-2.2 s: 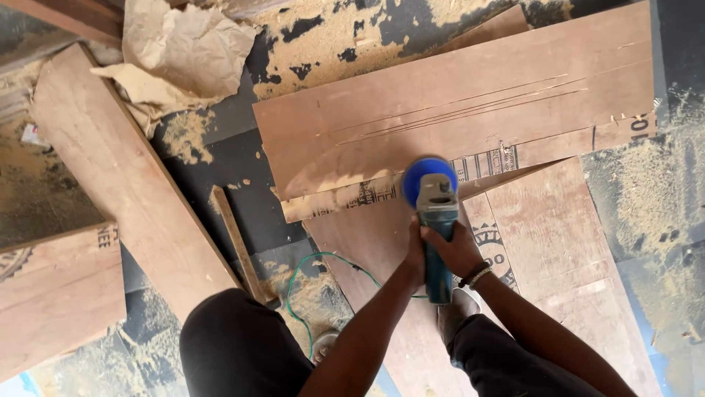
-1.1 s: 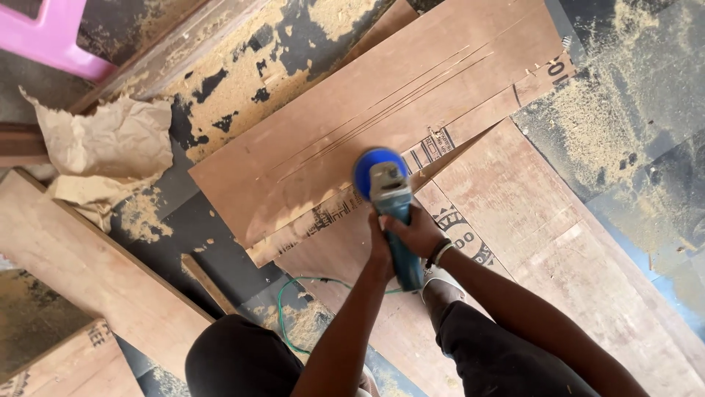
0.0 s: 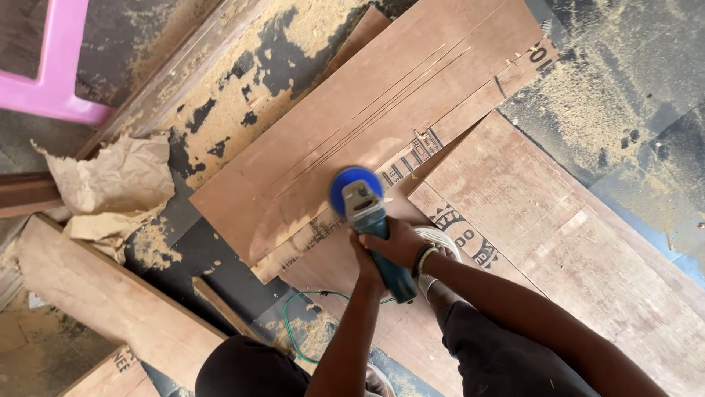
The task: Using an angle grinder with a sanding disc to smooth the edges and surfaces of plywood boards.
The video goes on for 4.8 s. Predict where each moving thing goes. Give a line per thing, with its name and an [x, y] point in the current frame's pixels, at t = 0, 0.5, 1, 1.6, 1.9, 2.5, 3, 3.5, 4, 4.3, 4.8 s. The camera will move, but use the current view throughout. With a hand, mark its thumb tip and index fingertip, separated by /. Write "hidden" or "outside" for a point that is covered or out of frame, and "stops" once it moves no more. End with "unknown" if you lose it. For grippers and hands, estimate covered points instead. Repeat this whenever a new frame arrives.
teal angle grinder with blue sanding disc: [369, 221] [407, 185] [409, 182] [405, 159] [423, 154] [421, 165] [397, 181] [412, 167] [411, 172] [413, 170] [396, 188]
left hand: [347, 233]/[386, 224] [381, 187]/[418, 190] [383, 184]/[420, 186] [392, 174]/[412, 172] [404, 157]/[432, 155] [393, 173]/[418, 176] [372, 186]/[407, 186] [384, 170]/[417, 175] [382, 176]/[414, 177] [386, 173]/[411, 179] [371, 194]/[403, 195]
right hand: [365, 240]/[375, 230] [398, 193]/[409, 191] [400, 192]/[406, 189] [406, 174]/[409, 170] [424, 168]/[432, 167] [419, 176]/[419, 173] [395, 193]/[407, 187] [410, 173]/[417, 172] [406, 182]/[415, 179] [409, 178]/[418, 177] [395, 198]/[404, 193]

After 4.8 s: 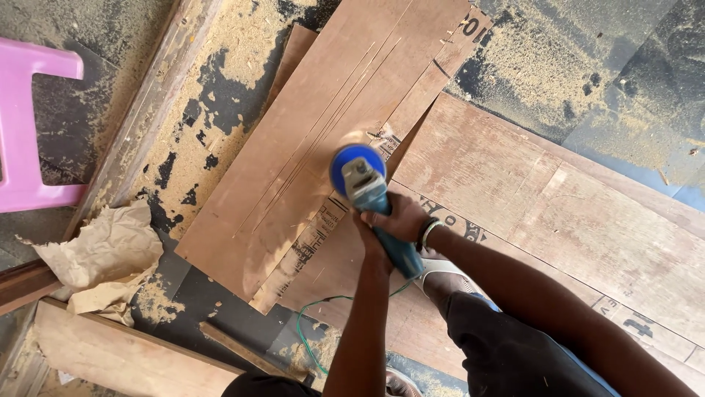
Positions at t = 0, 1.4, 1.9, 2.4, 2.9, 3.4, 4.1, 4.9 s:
teal angle grinder with blue sanding disc: [371, 201] [350, 219] [326, 256] [451, 197] [583, 200] [535, 200] [512, 178] [513, 160]
scored plywood board with printed edge strip: [333, 139] [333, 139] [333, 139] [333, 139] [322, 144] [323, 155] [273, 179] [273, 179]
left hand: [349, 212]/[386, 203] [328, 232]/[365, 219] [310, 271]/[339, 247] [413, 224]/[420, 232] [213, 247]/[191, 261] [193, 259]/[192, 265] [320, 265]/[310, 253] [508, 240]/[476, 210]
right hand: [364, 215]/[378, 205] [338, 238]/[350, 221] [324, 282]/[330, 262] [447, 205]/[437, 196] [608, 213]/[565, 197] [553, 207]/[523, 195] [521, 183]/[495, 162] [523, 162]/[487, 138]

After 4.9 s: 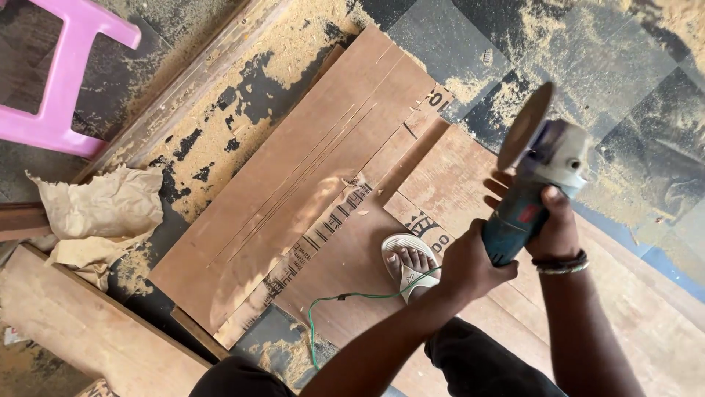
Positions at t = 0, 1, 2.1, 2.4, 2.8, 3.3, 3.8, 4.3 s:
teal angle grinder with blue sanding disc: [533, 193] [412, 114] [424, 111] [408, 118] [413, 122] [415, 130] [413, 123] [443, 108]
green power cord: [347, 296] hidden [399, 289] stops
right hand: [549, 194]/[512, 169] [404, 138]/[429, 119] [408, 129]/[428, 119] [397, 140]/[420, 128] [403, 142]/[421, 134] [403, 150]/[427, 141] [399, 144]/[420, 136] [425, 127]/[450, 119]

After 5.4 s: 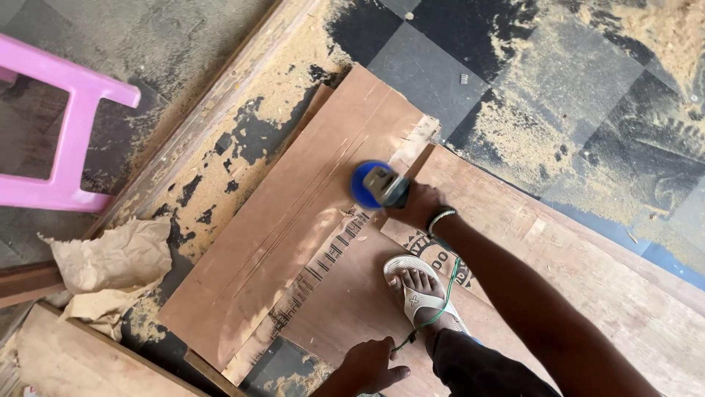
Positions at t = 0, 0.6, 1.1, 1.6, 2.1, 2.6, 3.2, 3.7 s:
teal angle grinder with blue sanding disc: [391, 190] [380, 190] [402, 173] [392, 191] [385, 214] [379, 220] [365, 222] [314, 274]
green power cord: [412, 336] [415, 339] [411, 336] [417, 344] [419, 352] [428, 351] [437, 342] [427, 337]
left hand: [405, 375]/[389, 357] [407, 385]/[389, 366] [403, 386]/[386, 367] [408, 392]/[390, 368] outside/[388, 381] outside/[393, 383] outside/[398, 381] outside/[397, 383]
right hand: [385, 207]/[406, 190] [377, 209]/[399, 190] [393, 197]/[417, 176] [385, 213]/[407, 191] [383, 238]/[404, 209] [379, 245]/[397, 214] [367, 249]/[383, 215] [328, 294]/[326, 255]

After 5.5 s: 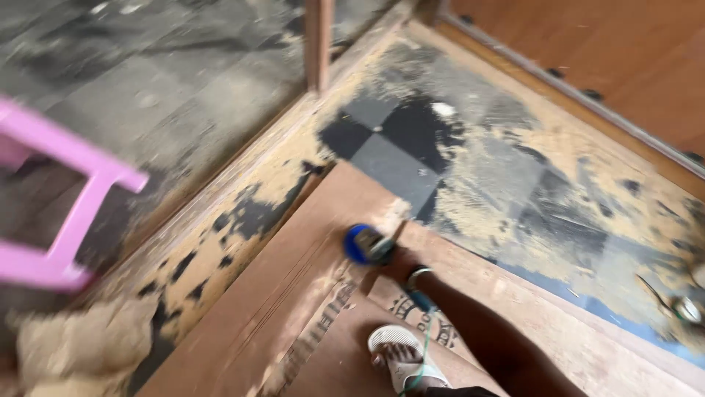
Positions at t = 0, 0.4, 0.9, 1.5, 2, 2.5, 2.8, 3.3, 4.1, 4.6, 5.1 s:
teal angle grinder with blue sanding disc: [379, 249] [403, 243] [394, 261] [436, 257] [457, 269] [470, 279] [470, 282] [456, 275] [433, 266] [454, 262] [453, 276]
scored plywood board with printed edge strip: [281, 298] [281, 298] [281, 298] [281, 298] [281, 298] [281, 298] [281, 298] [281, 298] [289, 267] [293, 290] [224, 319]
green power cord: hidden [353, 384] outside stops
right hand: [375, 267]/[385, 251] [400, 243]/[401, 241] [388, 256]/[390, 245] [432, 252]/[430, 246] [455, 264]/[453, 260] [468, 273]/[465, 269] [469, 276]/[466, 273] [460, 267]/[455, 262] [432, 253]/[426, 244] [457, 254]/[450, 250] [460, 260]/[445, 256]

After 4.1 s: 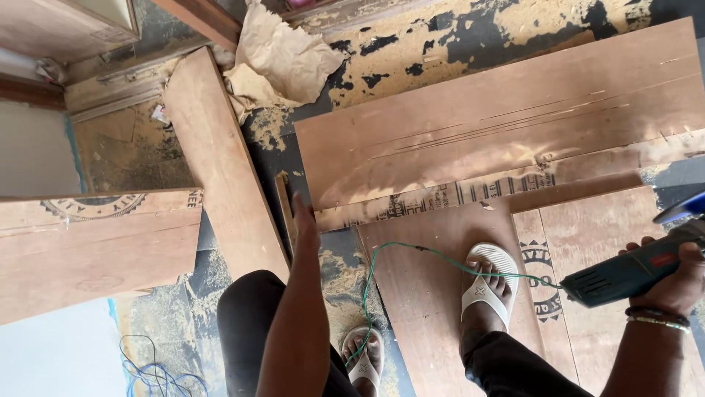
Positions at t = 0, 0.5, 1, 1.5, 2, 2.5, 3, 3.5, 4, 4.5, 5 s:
teal angle grinder with blue sanding disc: [652, 262] [688, 283] [673, 292] [660, 319] [655, 329] [665, 330] [650, 323] outside [677, 307] [646, 299] [650, 287]
scored plywood board with printed edge strip: [501, 130] [492, 153] [433, 122] [389, 121] [397, 130] [410, 134] [412, 139] [412, 117] [419, 97] [409, 114] [415, 117]
left hand: [296, 195]/[322, 202] [280, 174]/[274, 192] [387, 147]/[380, 113] [348, 119]/[343, 87] [516, 167]/[504, 136] [508, 179]/[502, 148] [515, 187]/[507, 157] [526, 165]/[519, 130] [532, 136]/[534, 89] [521, 155]/[516, 122] [526, 161]/[514, 141]
right hand: [679, 252]/[670, 238] outside/[696, 268] outside/[686, 268] [696, 333]/[654, 288] [697, 337]/[648, 296] [697, 341]/[656, 299] [687, 326]/[634, 298] outside/[690, 322] outside/[665, 276] [690, 296]/[639, 271] [690, 279]/[635, 264]

